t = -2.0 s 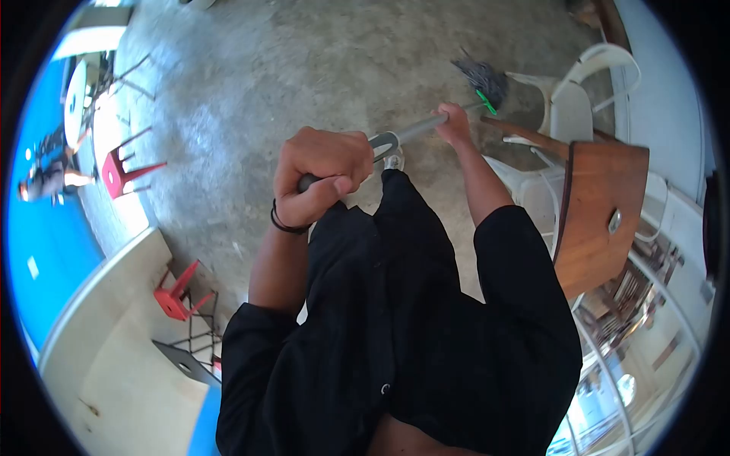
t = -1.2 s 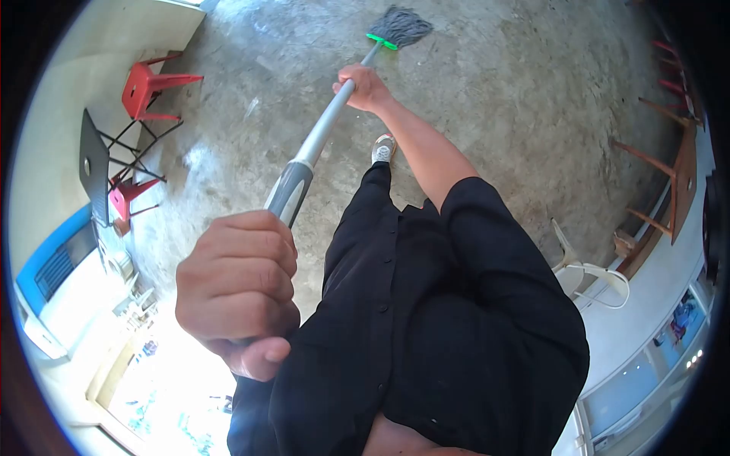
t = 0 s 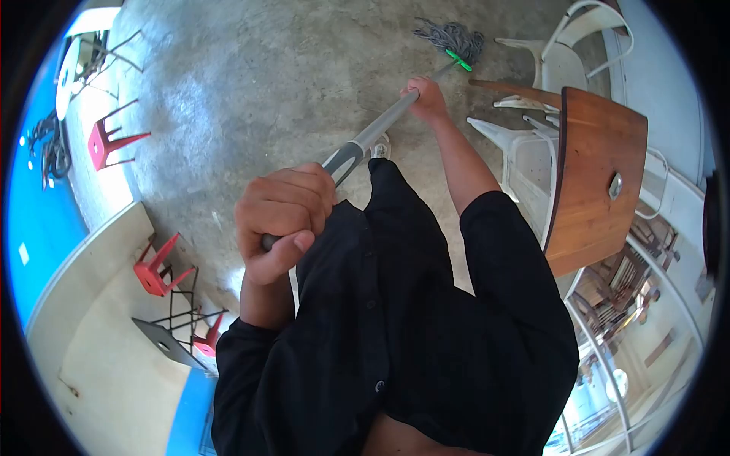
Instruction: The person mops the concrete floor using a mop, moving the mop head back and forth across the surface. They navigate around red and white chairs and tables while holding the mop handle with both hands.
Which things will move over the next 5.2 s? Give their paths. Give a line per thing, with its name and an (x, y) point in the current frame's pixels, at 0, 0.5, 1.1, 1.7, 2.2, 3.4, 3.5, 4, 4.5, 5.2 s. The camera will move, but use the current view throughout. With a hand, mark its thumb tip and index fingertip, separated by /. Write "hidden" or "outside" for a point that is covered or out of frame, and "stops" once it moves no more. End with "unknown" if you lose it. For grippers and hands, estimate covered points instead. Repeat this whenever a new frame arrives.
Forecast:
grey string mop with silver handle and green clamp: (390, 115) (190, 238) (182, 313) (308, 243) (348, 254) (223, 346) (238, 343) (367, 318) (275, 345) (233, 378)
left hand: (305, 246)/(292, 243) (157, 357)/(164, 352) (177, 400)/(187, 396) (268, 408)/(264, 391) (292, 379)/(287, 371) (224, 426)/(228, 420) (235, 428)/(237, 421) (326, 413)/(321, 404) (257, 418)/(256, 412) (243, 438)/(245, 433)
right hand: (402, 93)/(412, 95) (227, 177)/(233, 173) (199, 268)/(200, 261) (325, 177)/(327, 173) (370, 195)/(379, 193) (233, 297)/(232, 292) (248, 290)/(248, 285) (388, 257)/(390, 252) (293, 284)/(299, 282) (239, 341)/(238, 338)

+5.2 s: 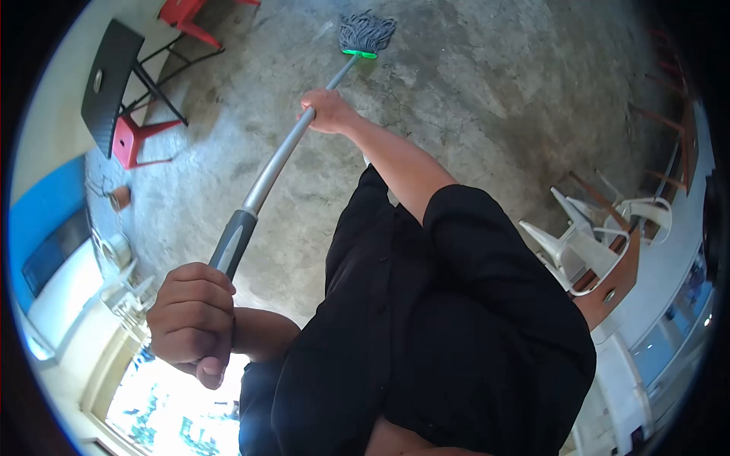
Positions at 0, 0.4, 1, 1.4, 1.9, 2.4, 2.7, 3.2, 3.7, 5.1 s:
grey string mop with silver handle and green clamp: (289, 144) (471, 205) (532, 278) (442, 225) (201, 208) (272, 236) (426, 293) (444, 316) (255, 256) (412, 343)
left hand: (222, 366)/(209, 340) (482, 414)/(445, 382) (543, 351)/(536, 340) (396, 334)/(376, 318) (148, 353)/(151, 338) (194, 385)/(192, 362) (387, 421)/(370, 400) (418, 387)/(408, 379) (198, 369)/(193, 350) (380, 400)/(372, 395)
right hand: (303, 120)/(305, 115) (438, 153)/(439, 146) (513, 245)/(516, 245) (447, 191)/(450, 192) (240, 154)/(243, 150) (307, 178)/(308, 170) (433, 228)/(437, 228) (448, 278)/(451, 277) (303, 191)/(307, 193) (426, 305)/(429, 306)

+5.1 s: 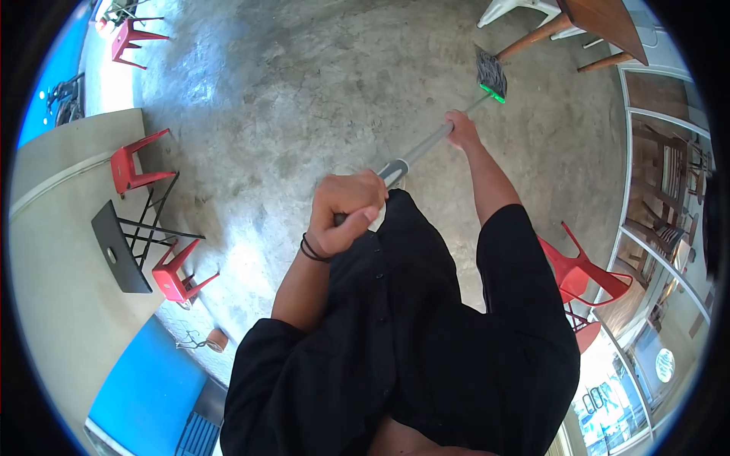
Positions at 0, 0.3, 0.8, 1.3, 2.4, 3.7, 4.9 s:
grey string mop with silver handle and green clamp: (428, 144) (368, 155) (185, 271) (186, 311) (380, 245) (231, 342) (268, 353)
left hand: (373, 216)/(362, 223) (292, 274)/(277, 272) (157, 371)/(166, 363) (174, 405)/(179, 396) (323, 350)/(309, 346) (219, 438)/(219, 427) (257, 433)/(252, 427)
right hand: (441, 126)/(446, 124) (392, 127)/(398, 126) (216, 217)/(218, 214) (214, 265)/(213, 261) (405, 192)/(414, 194) (253, 283)/(251, 277) (285, 289)/(288, 287)

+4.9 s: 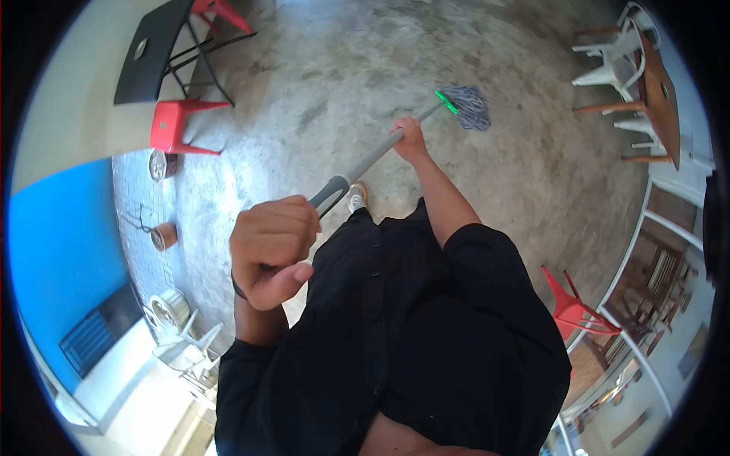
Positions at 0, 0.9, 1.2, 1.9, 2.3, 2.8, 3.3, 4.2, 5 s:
grey string mop with silver handle and green clamp: (375, 155) (362, 221) (505, 237) (506, 256) (306, 269) (246, 305) (418, 300) (544, 293) (567, 207)
left hand: (313, 272)/(282, 262) (363, 426)/(334, 392) (546, 389)/(521, 371) (510, 346)/(486, 339) (265, 418)/(252, 392) (221, 427)/(221, 411) (371, 435)/(361, 414) (563, 377)/(557, 358) (663, 276)/(648, 239)
right hand: (389, 132)/(396, 132) (358, 179)/(360, 172) (475, 193)/(475, 187) (494, 223)/(500, 224) (335, 209)/(335, 206) (268, 254)/(268, 244) (420, 244)/(426, 236) (524, 251)/(525, 258) (522, 183)/(526, 183)

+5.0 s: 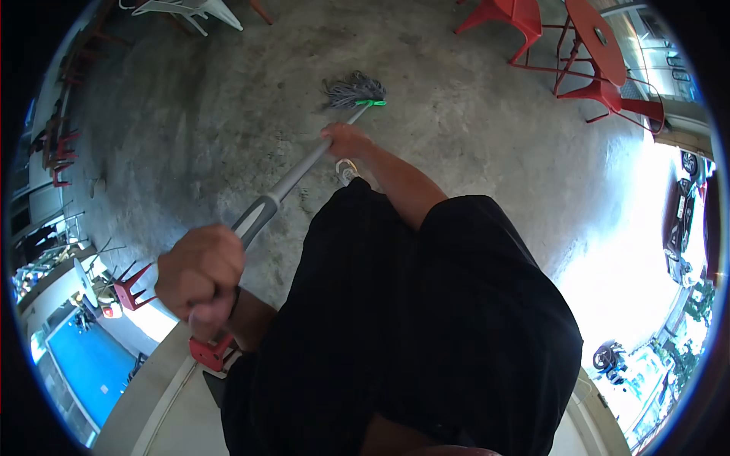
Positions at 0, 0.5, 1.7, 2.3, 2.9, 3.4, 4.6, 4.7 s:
grey string mop with silver handle and green clamp: (302, 169) (467, 219) (230, 269) (425, 287) (340, 297) (208, 329) (383, 354) (355, 352)
left hand: (207, 317)/(210, 294) (458, 281)/(438, 282) (205, 400)/(201, 383) (388, 380)/(368, 372) (289, 394)/(270, 382) (203, 431)/(199, 413) (342, 421)/(328, 416) (310, 428)/(295, 417)
right hand: (324, 149)/(325, 141) (465, 197)/(470, 196) (246, 222)/(257, 212) (431, 238)/(439, 241) (365, 236)/(376, 245) (218, 279)/(228, 271) (403, 305)/(407, 310) (381, 299)/(386, 303)

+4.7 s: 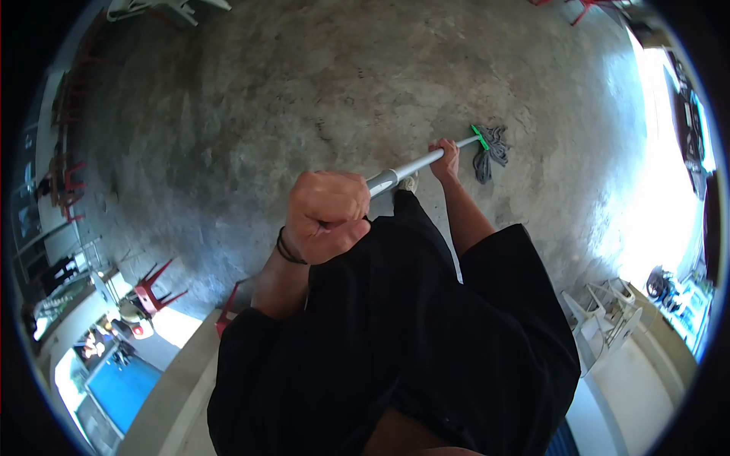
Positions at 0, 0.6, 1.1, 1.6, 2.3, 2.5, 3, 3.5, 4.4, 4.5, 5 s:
grey string mop with silver handle and green clamp: (417, 164) (209, 251) (287, 237) (466, 228) (267, 279) (235, 281) (180, 209) (152, 122) (128, 32) (125, 28) (182, 42)
left hand: (365, 223)/(331, 228) (188, 369)/(194, 358) (261, 400)/(260, 380) (454, 316)/(425, 319) (232, 395)/(222, 385) (216, 397)/(203, 387) (96, 306)/(98, 296) (45, 173)/(51, 160) unknown
right hand: (430, 145)/(437, 149) (230, 212)/(235, 202) (297, 192)/(308, 184) (463, 187)/(472, 192) (292, 218)/(304, 215) (261, 225)/(270, 220) (236, 182)/(240, 174) (219, 127)/(224, 125) (220, 11)/(227, 21) (217, 3)/(226, 12) (232, 39)/(256, 40)

